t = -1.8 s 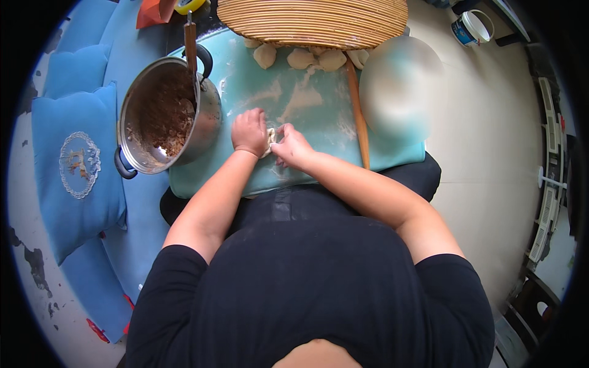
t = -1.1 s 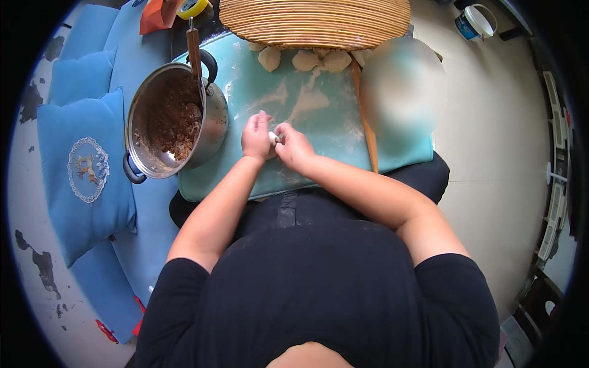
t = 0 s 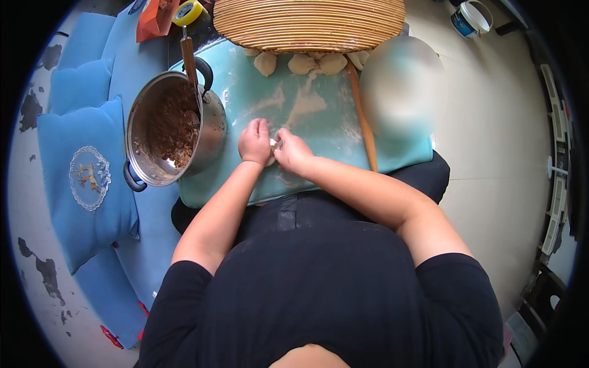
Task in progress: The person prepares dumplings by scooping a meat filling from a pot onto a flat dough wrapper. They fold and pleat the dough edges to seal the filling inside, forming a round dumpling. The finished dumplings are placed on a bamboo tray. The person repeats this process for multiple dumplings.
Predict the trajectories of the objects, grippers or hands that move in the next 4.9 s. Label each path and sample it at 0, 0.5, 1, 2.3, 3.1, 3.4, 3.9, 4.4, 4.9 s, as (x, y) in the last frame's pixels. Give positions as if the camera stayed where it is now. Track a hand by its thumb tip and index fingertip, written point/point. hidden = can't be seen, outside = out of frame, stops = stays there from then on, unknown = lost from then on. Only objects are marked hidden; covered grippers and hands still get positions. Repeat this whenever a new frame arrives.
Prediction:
dough piece: (272, 147) (271, 152) (270, 152) (295, 138) hidden hidden (238, 124) stops
dough piece: (301, 63) (301, 63) (301, 63) (301, 63) (301, 63) (301, 63) (293, 93) (286, 125) (289, 151)
right hand: (277, 149)/(277, 141) (274, 156)/(275, 147) (276, 159)/(278, 148) (301, 135)/(305, 127) (348, 58)/(357, 40) (314, 77)/(317, 50) (249, 68)/(249, 45) (290, 115)/(277, 102) (291, 165)/(283, 146)

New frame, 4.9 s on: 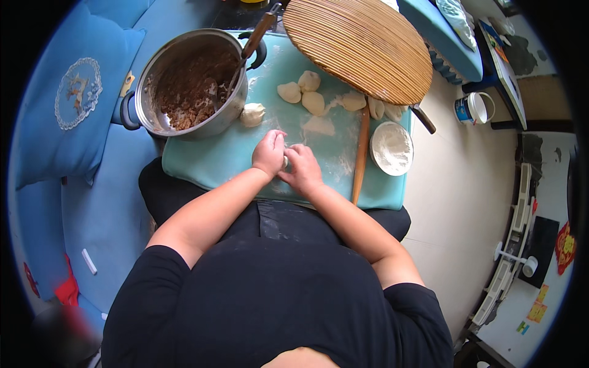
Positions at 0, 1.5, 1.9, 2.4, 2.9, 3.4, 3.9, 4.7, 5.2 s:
dough piece: (285, 158) (288, 156) (283, 160) (281, 150) stops
left hand: (280, 137)/(282, 135) (285, 137)/(287, 132) (279, 135)/(279, 135) (278, 124)/(282, 131) (281, 121)/(281, 124) (281, 119)/(281, 121) (283, 118)/(280, 117) (276, 122)/(277, 125) (281, 121)/(281, 122)
right hand: (281, 172)/(283, 152) (297, 160)/(297, 153) (286, 163)/(285, 155) (286, 157)/(287, 148) (288, 152)/(288, 146) stops

